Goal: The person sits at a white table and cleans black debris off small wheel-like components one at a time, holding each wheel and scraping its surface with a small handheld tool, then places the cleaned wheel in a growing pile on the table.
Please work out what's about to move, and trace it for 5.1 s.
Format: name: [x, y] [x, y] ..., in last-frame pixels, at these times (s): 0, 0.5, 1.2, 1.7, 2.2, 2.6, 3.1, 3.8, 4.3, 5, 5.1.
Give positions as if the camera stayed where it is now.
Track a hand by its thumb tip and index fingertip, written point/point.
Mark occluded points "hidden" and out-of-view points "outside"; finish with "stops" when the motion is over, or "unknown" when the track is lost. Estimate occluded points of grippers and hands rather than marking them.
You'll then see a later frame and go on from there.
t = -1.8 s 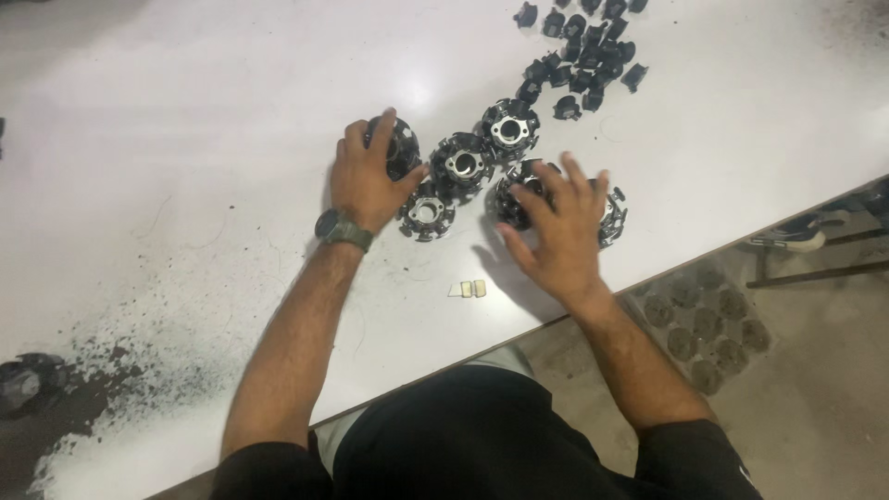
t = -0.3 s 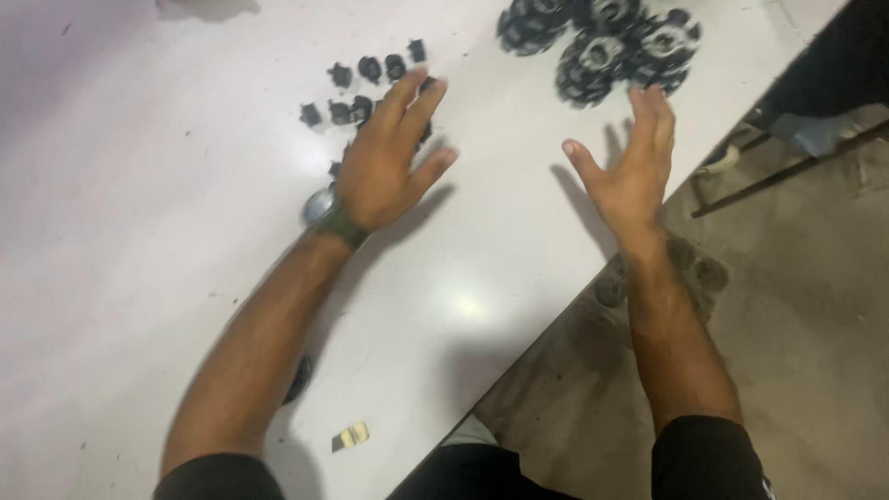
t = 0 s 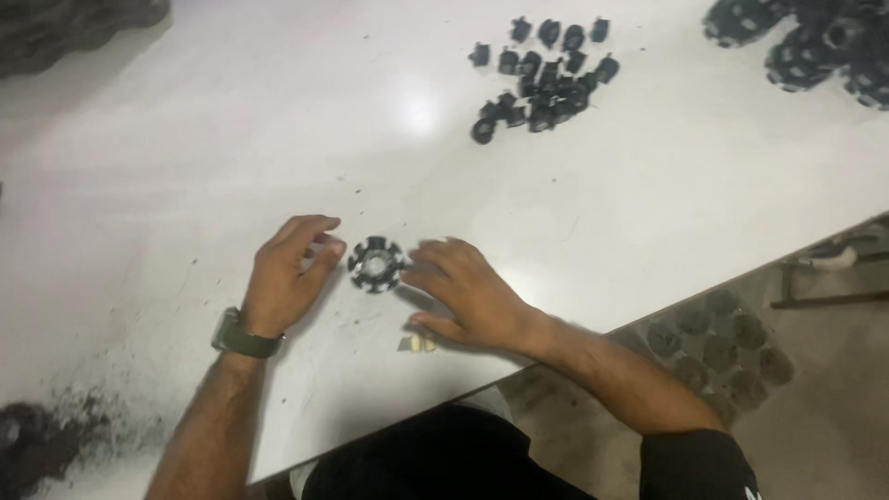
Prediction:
small scraper blade with taped handle: [418, 343] [418, 343] [250, 355] [293, 386] [383, 365] [388, 369] [378, 398] [373, 409] [371, 411] stops
black toothed wheel with metal hub: hidden [21, 422] [21, 422] [38, 391] [305, 370] [359, 382] [363, 382] [356, 395] stops
black toothed wheel with metal hub: hidden outside outside outside [236, 369] [267, 363] stops
left hand: [342, 246]/[339, 221] [150, 459]/[131, 442] [333, 487]/[332, 402] [26, 380]/outside [289, 398]/[244, 327] [377, 415]/[334, 361] [357, 398]/[348, 382] [350, 401]/[344, 392] [345, 399]/[337, 395] [353, 400]/[341, 398] [353, 401]/[343, 396]
right hand: [418, 323]/[410, 280] [477, 270]/[482, 240] [261, 334]/[241, 308] [310, 379]/[317, 375] [387, 361]/[394, 352] [400, 371]/[406, 351] [386, 400]/[384, 383] [377, 403]/[371, 394] [375, 405]/[367, 396] stops

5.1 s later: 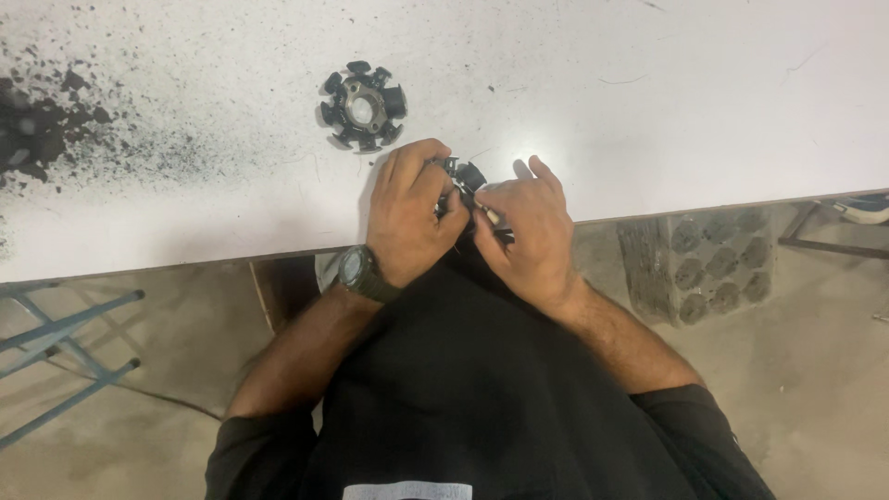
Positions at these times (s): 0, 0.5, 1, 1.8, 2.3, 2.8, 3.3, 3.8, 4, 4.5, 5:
small scraper blade with taped handle: [488, 214] [497, 205] [491, 199] [480, 214] [477, 214] [482, 217] [510, 177] [477, 188] [486, 197] [477, 211] [476, 207]
black toothed wheel with metal hub: [454, 193] [455, 197] [450, 199] [455, 201] [454, 202] [454, 198] [582, 72] stops
black toothed wheel with metal hub: [361, 107] [361, 107] [361, 107] [361, 107] [361, 107] [361, 107] [388, 129] [431, 194] [437, 193] stops
left hand: [450, 196]/[444, 186] [447, 191]/[439, 164] [440, 185]/[439, 158] [435, 184]/[437, 173] [434, 199]/[433, 184] [425, 218]/[426, 209] [413, 137]/[386, 138] [368, 219]/[356, 215] [432, 220]/[436, 190] [439, 193]/[436, 182] [437, 192]/[433, 186]
right hand: [480, 210]/[483, 196] [488, 201]/[494, 188] [479, 196]/[487, 185] [469, 212]/[474, 200] [467, 214]/[472, 203] [477, 206]/[473, 196] [499, 171]/[508, 157] [471, 187]/[473, 173] [475, 196]/[482, 183] [467, 210]/[472, 191] [468, 206]/[472, 191]

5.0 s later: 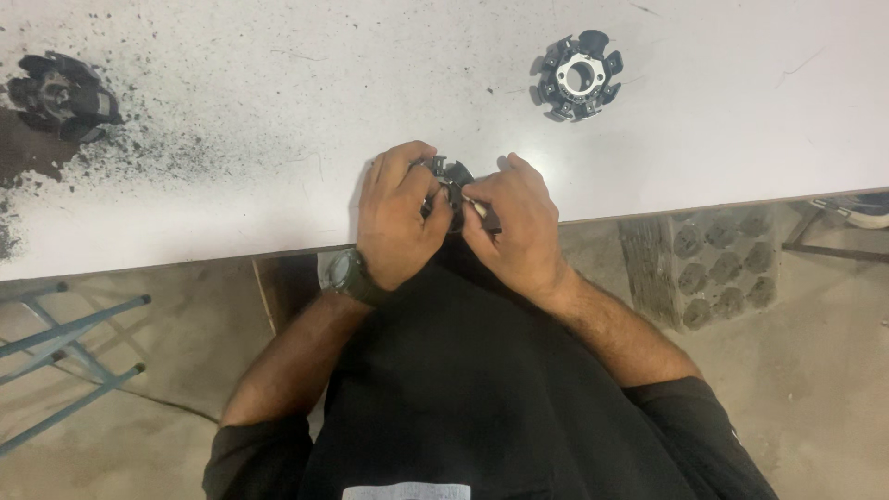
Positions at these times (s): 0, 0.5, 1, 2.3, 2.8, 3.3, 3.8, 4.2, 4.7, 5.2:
small scraper blade with taped handle: [475, 207] [477, 213] [471, 211] [476, 200] [476, 199] [472, 216] [469, 216] [466, 221] [508, 195] [596, 114]
black toothed wheel with metal hub: [440, 193] [438, 196] [435, 198] [434, 200] [434, 202] [439, 207] [441, 207] [438, 207] [479, 188] [570, 117]
black toothed wheel with metal hub: [64, 96] [64, 96] [64, 96] [64, 96] [64, 96] [64, 96] [64, 96] [64, 96] [64, 96] [227, 140]
left hand: [437, 193]/[433, 187] [438, 197]/[433, 180] [435, 205]/[433, 199] [431, 203]/[421, 176] [420, 192]/[421, 176] [426, 193]/[427, 180] [418, 201]/[415, 194] [418, 206]/[415, 197] [338, 163]/[322, 146] [277, 174]/[195, 72]
right hand: [467, 207]/[471, 192] [468, 209]/[470, 197] [463, 211]/[465, 195] [468, 199]/[470, 188] [463, 199]/[467, 186] [461, 215]/[465, 200] [458, 216]/[459, 201] [455, 211]/[453, 202] [498, 188]/[497, 181] [591, 118]/[601, 110]

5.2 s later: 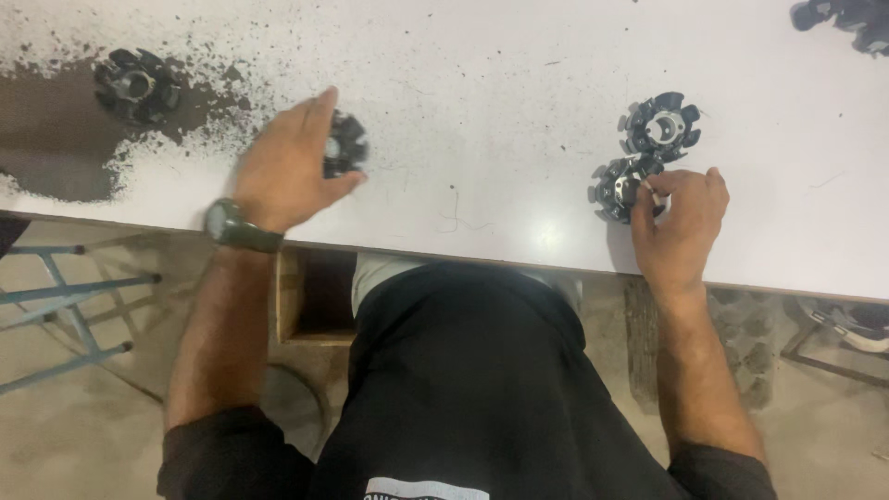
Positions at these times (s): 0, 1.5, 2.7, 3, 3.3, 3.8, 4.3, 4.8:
small scraper blade with taped handle: [649, 189] [513, 243] [510, 244] [506, 243] [523, 233] [512, 233] [504, 246] [499, 247]
black toothed wheel with metal hub: [625, 187] [651, 175] stops
black toothed wheel with metal hub: [335, 144] [478, 227] [478, 226] [478, 226] [478, 227] [474, 232] [480, 238] [483, 236]
left hand: [361, 183]/[321, 86] [478, 232]/[475, 220] [478, 228]/[473, 225] [477, 226]/[472, 222] [468, 224]/[461, 195] [464, 238]/[469, 223] [465, 227]/[465, 221] [464, 236]/[462, 230]
right hand: [643, 192]/[655, 186] [503, 242]/[513, 226] [502, 242]/[508, 228] [503, 244]/[502, 231] [515, 228]/[522, 220] [504, 235]/[509, 219] [492, 247]/[497, 231] [491, 248]/[494, 236]

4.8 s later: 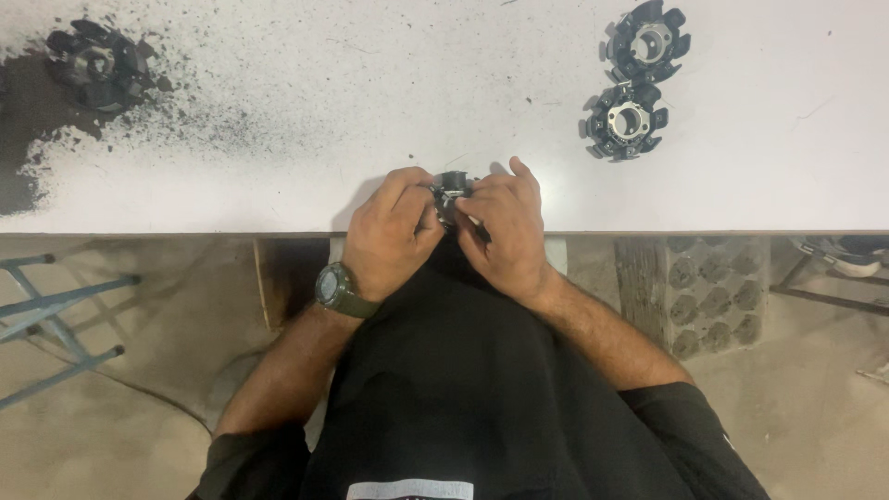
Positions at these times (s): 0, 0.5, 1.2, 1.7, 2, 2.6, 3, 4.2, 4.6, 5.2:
small scraper blade with taped handle: [468, 215] [578, 164] [596, 153] [493, 205] [493, 201] [488, 223] [483, 218] [494, 208] [488, 211] [478, 219]
black toothed wheel with metal hub: [450, 204] [553, 164] [623, 125] stops
black toothed wheel with metal hub: [100, 65] [100, 65] [430, 192] [448, 204] [446, 204] [452, 205] [454, 205] [454, 207] [457, 207] [462, 214]
left hand: [430, 206]/[427, 200] [175, 59]/outside [441, 236]/[425, 146] [436, 211]/[425, 208] [413, 266]/[409, 236] [449, 209]/[448, 193] [455, 214]/[453, 202] [444, 199]/[439, 174] [434, 201]/[434, 188] [436, 203]/[436, 189]
right hand: [461, 216]/[461, 204] [564, 163]/[573, 152] [598, 153]/[605, 144] [485, 201]/[492, 190] [483, 200]/[491, 189] [477, 222]/[482, 207] [474, 217]/[479, 203] [484, 208]/[491, 196] [477, 206]/[484, 193] [465, 221]/[469, 205]

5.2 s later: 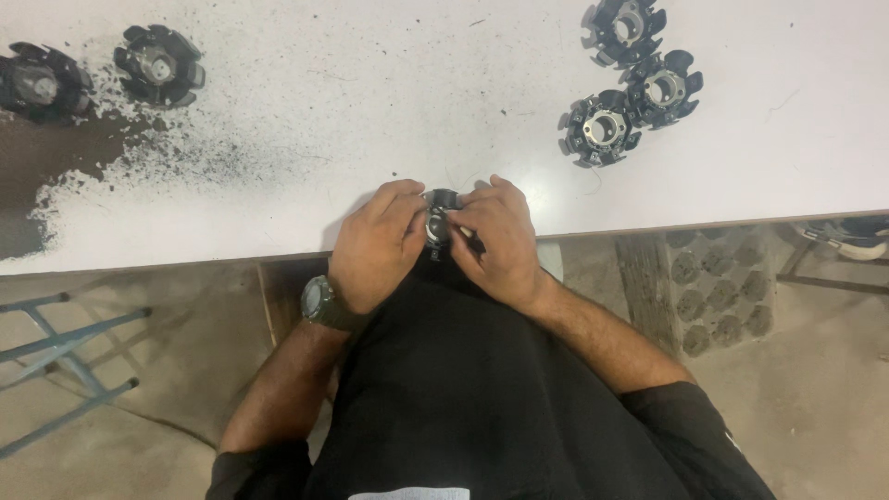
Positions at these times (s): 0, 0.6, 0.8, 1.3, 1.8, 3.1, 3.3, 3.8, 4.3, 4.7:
small scraper blade with taped handle: [464, 229] [460, 229] [464, 226] [553, 108] [482, 203] [463, 221] [466, 222] [463, 220] [472, 211] [468, 211]
black toothed wheel with metal hub: [436, 225] [427, 225] [425, 222] [519, 58] stops
black toothed wheel with metal hub: [158, 67] [158, 67] [158, 67] [153, 64] [425, 207] [431, 213] stops
left hand: [422, 217]/[421, 203] [425, 221]/[421, 214] [431, 223]/[428, 215] [223, 76]/outside [454, 241]/[411, 173] [435, 213]/[431, 207] [434, 214]/[433, 204] [417, 201]/[411, 198] [421, 203]/[421, 190] [431, 199]/[430, 188]
right hand: [452, 232]/[454, 216] [448, 225]/[450, 216] [455, 225]/[455, 217] [554, 124]/[563, 115] [481, 208]/[489, 195] [456, 222]/[458, 207] [458, 224]/[462, 209] [460, 220]/[459, 209] [462, 208]/[468, 196] [459, 210]/[463, 200]

